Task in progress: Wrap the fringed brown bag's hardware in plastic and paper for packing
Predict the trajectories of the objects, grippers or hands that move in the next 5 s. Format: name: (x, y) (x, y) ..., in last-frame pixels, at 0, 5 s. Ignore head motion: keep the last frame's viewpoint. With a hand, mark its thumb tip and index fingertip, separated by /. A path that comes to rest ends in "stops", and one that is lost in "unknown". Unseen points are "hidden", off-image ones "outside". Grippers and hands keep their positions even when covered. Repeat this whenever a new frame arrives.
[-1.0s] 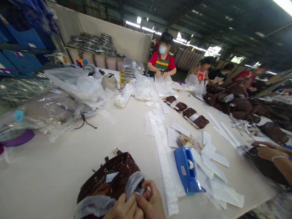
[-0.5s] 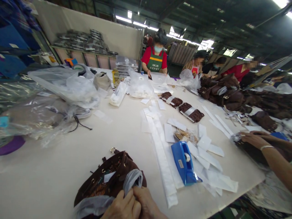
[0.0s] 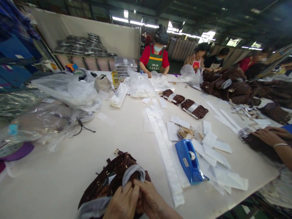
right hand: (134, 180)/(135, 187) (218, 163)/(220, 169)

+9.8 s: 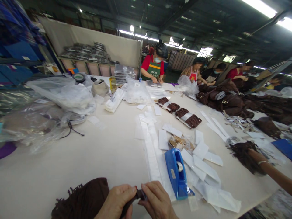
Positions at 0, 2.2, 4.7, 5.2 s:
fringed brown bag: (87, 201) (76, 214) (73, 200) (73, 212)
translucent plastic sleeve: (142, 195) (128, 177) (112, 182) (121, 183)
right hand: (141, 201)/(141, 187) (135, 206)/(131, 194) unknown

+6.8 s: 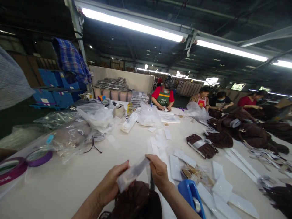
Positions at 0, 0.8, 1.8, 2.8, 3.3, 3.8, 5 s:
fringed brown bag: (136, 202) (144, 200) (140, 204) (130, 191) (130, 192) (130, 197) (136, 192)
translucent plastic sleeve: (134, 173) (142, 168) (149, 181) (156, 183) (165, 189) (166, 197) (160, 202)
left hand: (132, 166)/(135, 176) (145, 172)/(147, 172) (146, 188)/(146, 187) (154, 191)/(151, 176) (155, 195)/(155, 190) (166, 193)/(166, 201) (161, 195)/(163, 190)
right hand: (149, 162)/(144, 157) (143, 174)/(141, 174) (150, 176)/(145, 183) (155, 179)/(151, 179) (162, 182)/(158, 181) (162, 188)/(157, 186) (158, 197)/(156, 187)

